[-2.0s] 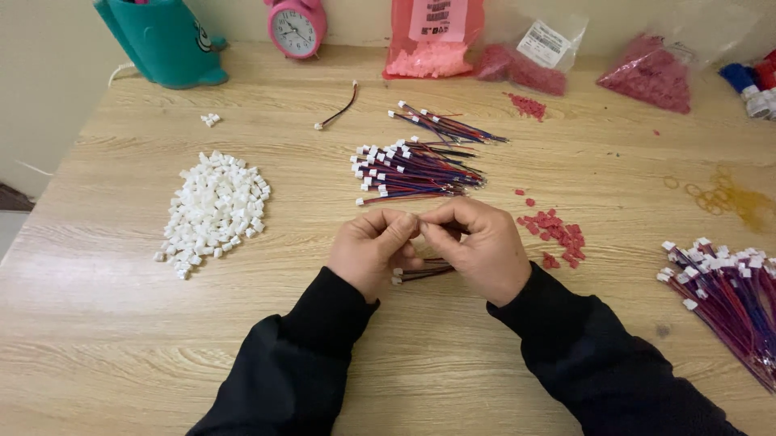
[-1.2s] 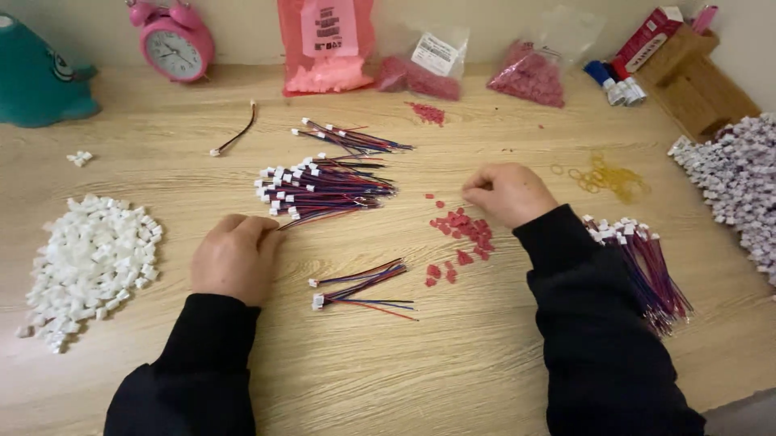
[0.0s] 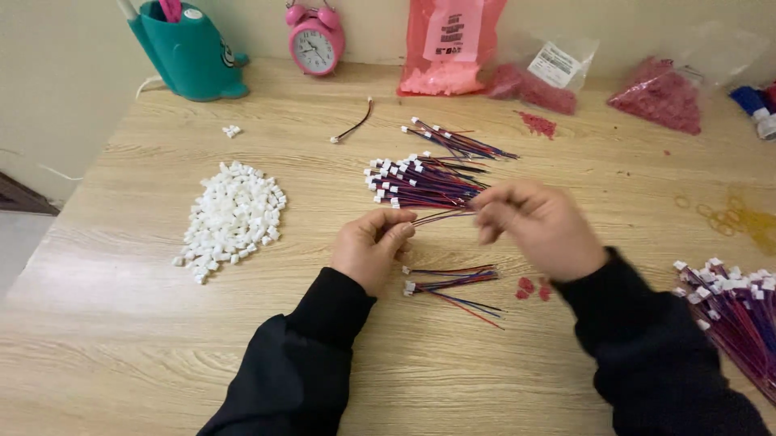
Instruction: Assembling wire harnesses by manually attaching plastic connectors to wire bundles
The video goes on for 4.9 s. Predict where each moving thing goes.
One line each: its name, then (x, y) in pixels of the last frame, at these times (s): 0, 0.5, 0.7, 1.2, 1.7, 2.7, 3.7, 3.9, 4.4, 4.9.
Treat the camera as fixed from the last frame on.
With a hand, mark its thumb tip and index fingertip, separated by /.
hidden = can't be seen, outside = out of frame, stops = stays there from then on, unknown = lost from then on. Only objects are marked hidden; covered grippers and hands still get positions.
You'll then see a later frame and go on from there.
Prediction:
red and blue wire harness with white connector: (441, 217) (453, 226) (458, 224) (456, 236) (456, 242) (459, 244) (456, 242) (455, 242) (458, 244) (463, 248)
small red plastic clip: (474, 203) (438, 232) (439, 231) (432, 238) (430, 242) hidden (427, 240) (429, 242) (426, 241) (428, 250)
left hand: (412, 228)/(413, 217) (420, 230)/(416, 215) (421, 231)/(419, 216) (424, 236)/(423, 214) (422, 239)/(421, 215) (423, 235)/(417, 207) (420, 234)/(417, 205) (423, 237)/(419, 208) (419, 236)/(415, 205) (425, 247)/(425, 214)
right hand: (485, 210)/(475, 203) (432, 244)/(430, 223) (437, 234)/(433, 224) (431, 240)/(429, 234) (429, 243)/(424, 235) (431, 245)/(428, 234) (430, 239)/(427, 231) (430, 242)/(428, 234) (432, 240)/(425, 233) (432, 254)/(430, 247)

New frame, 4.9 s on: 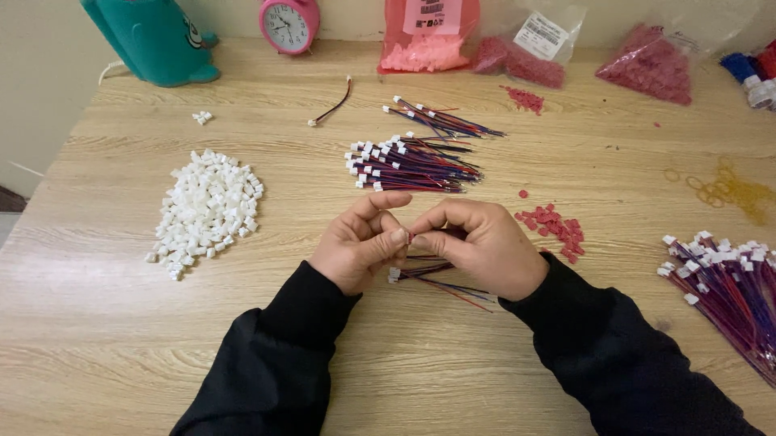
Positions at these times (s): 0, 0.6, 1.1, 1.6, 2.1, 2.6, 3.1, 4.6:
red and blue wire harness with white connector: (446, 233) (447, 230) (445, 235) (440, 238) (431, 265) (431, 265) (431, 265) hidden
left hand: (406, 233)/(406, 199) (407, 232)/(404, 192) (402, 236)/(402, 194) (400, 228)/(395, 183) (391, 198)/(380, 184) (385, 197)/(380, 191) (384, 203)/(387, 198) (398, 206)/(393, 191)
right hand: (412, 241)/(410, 233) (412, 237)/(408, 230) (416, 240)/(408, 235) (415, 236)/(404, 227) (543, 171)/(541, 163) (524, 195)/(528, 189) (536, 183)/(538, 177) (407, 210)/(394, 205)

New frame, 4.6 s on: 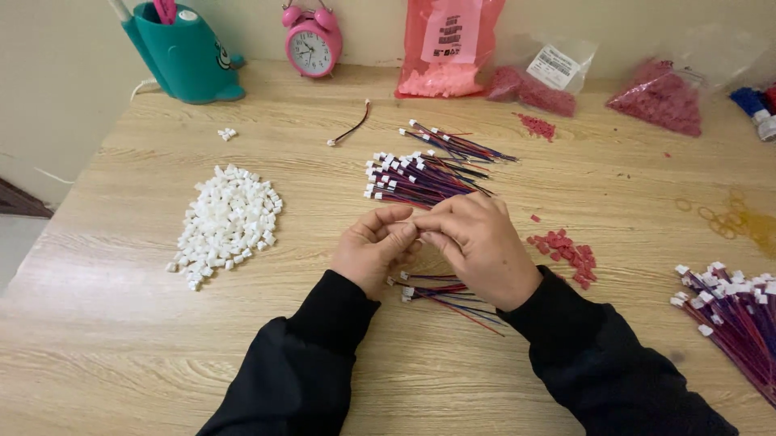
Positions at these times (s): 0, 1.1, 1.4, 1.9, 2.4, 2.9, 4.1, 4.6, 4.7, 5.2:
red and blue wire harness with white connector: (446, 213) (453, 228) (453, 230) (456, 237) (459, 244) (449, 241) (462, 251) stops
small red plastic clip: hidden (422, 231) (421, 232) (422, 245) (425, 254) (420, 241) (429, 262) stops
left hand: (413, 227)/(408, 213) (413, 231)/(408, 210) (411, 231)/(406, 207) (418, 244)/(415, 210) (423, 253)/(426, 223) (415, 238)/(413, 206) (427, 262)/(428, 221) (427, 257)/(428, 214) (425, 257)/(424, 210) (430, 262)/(436, 219)
right hand: (424, 232)/(411, 227) (430, 233)/(422, 229) (424, 236)/(421, 232) (429, 242)/(422, 238) (425, 252)/(423, 246) (427, 240)/(421, 240) (431, 261)/(427, 256) (431, 255)/(427, 249) stops

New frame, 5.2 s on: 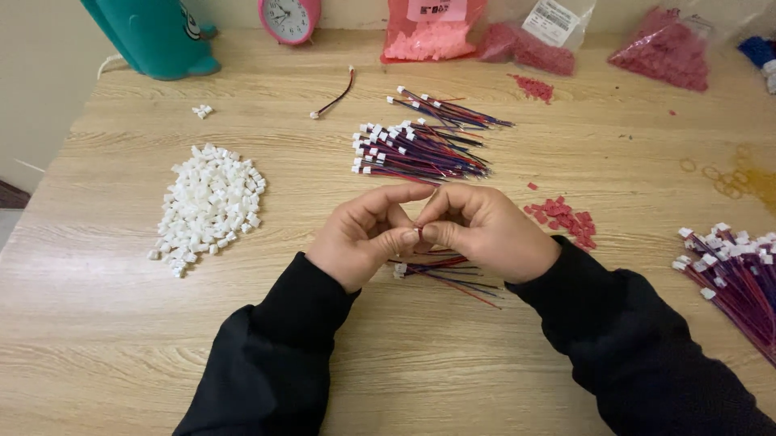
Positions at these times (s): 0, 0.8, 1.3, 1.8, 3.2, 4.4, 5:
red and blue wire harness with white connector: (453, 219) (449, 216) (444, 253) (444, 253) hidden hidden hidden
red and blue wire harness with white connector: hidden hidden hidden (415, 174) (440, 195) (450, 208) (449, 215)
small red plastic clip: hidden hidden hidden hidden (524, 128) (419, 206) hidden
left hand: (420, 236)/(425, 190) (416, 225)/(411, 179) (370, 176)/(365, 160) (380, 174)/(375, 167) (391, 193)/(392, 183) (410, 206)/(407, 188) (410, 205)/(407, 184)
right hand: (421, 228)/(418, 221) (422, 218)/(416, 213) (508, 158)/(503, 152) (534, 184)/(539, 181) (527, 138)/(524, 127) (416, 210)/(416, 203) (415, 211)/(412, 201)

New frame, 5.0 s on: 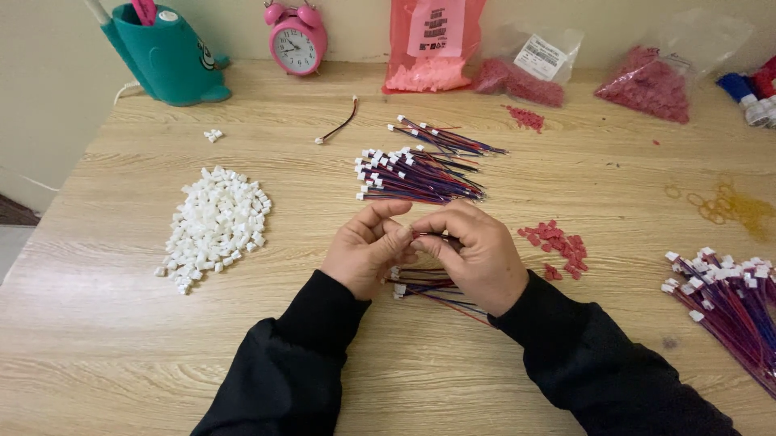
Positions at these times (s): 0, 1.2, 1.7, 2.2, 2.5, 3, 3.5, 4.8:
red and blue wire harness with white connector: (446, 239) (449, 250) (447, 247) (444, 295) (444, 295) (444, 295) hidden hidden
red and blue wire harness with white connector: hidden hidden hidden hidden (406, 198) (379, 177) (417, 207) (440, 219)
small red plastic clip: hidden hidden hidden hidden hidden hidden (503, 205) (414, 217)
left hand: (409, 228)/(406, 209) (415, 249)/(416, 218) (378, 217)/(380, 195) (370, 196)/(369, 191) (366, 205)/(366, 190) (344, 184)/(343, 177) (393, 212)/(391, 198) (414, 216)/(415, 215)
right hand: (413, 234)/(411, 226) (411, 253)/(411, 244) (419, 240)/(415, 232) (541, 206)/(537, 198) (527, 234)/(530, 224) (520, 222)/(523, 219) (509, 192)/(511, 189) (413, 221)/(410, 212)

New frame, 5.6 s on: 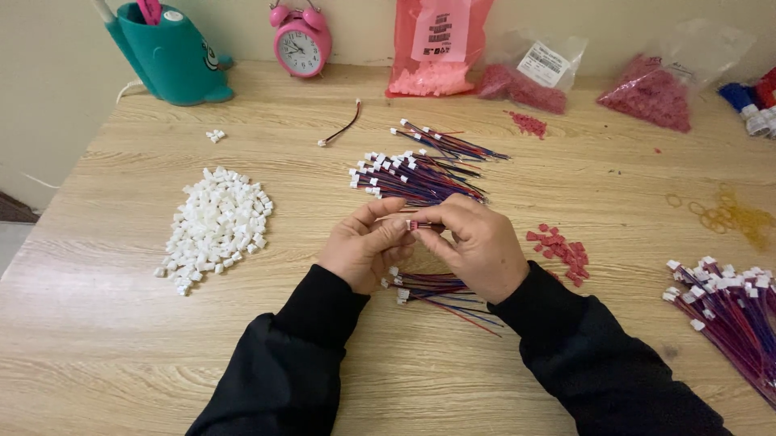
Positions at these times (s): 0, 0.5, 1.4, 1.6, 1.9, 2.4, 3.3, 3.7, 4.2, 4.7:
red and blue wire harness with white connector: (441, 226) (444, 230) (441, 233) (447, 234) (450, 233) (449, 235) (452, 237) (450, 238) (437, 275) (437, 275)
red and blue wire harness with white connector: (410, 210) (410, 210) (410, 210) (410, 210) (410, 210) (410, 210) hidden hidden (405, 210) (416, 195)
small red plastic clip: (413, 224) (415, 224) hidden hidden hidden hidden (420, 252) hidden hidden hidden
left hand: (403, 223)/(401, 205) (406, 222)/(405, 207) (406, 222)/(402, 206) (406, 227)/(404, 205) (413, 240)/(411, 213) (413, 237)/(409, 200) (419, 252)/(420, 210) (427, 251)/(426, 213) (370, 216)/(367, 199) (376, 210)/(377, 199)
right hand: (418, 226)/(411, 215) (418, 227)/(407, 212) (417, 233)/(407, 221) (416, 228)/(407, 221) (412, 241)/(406, 231) (416, 239)/(412, 235) (420, 246)/(416, 241) (419, 248)/(418, 243) (442, 223)/(435, 219) (563, 225)/(559, 218)

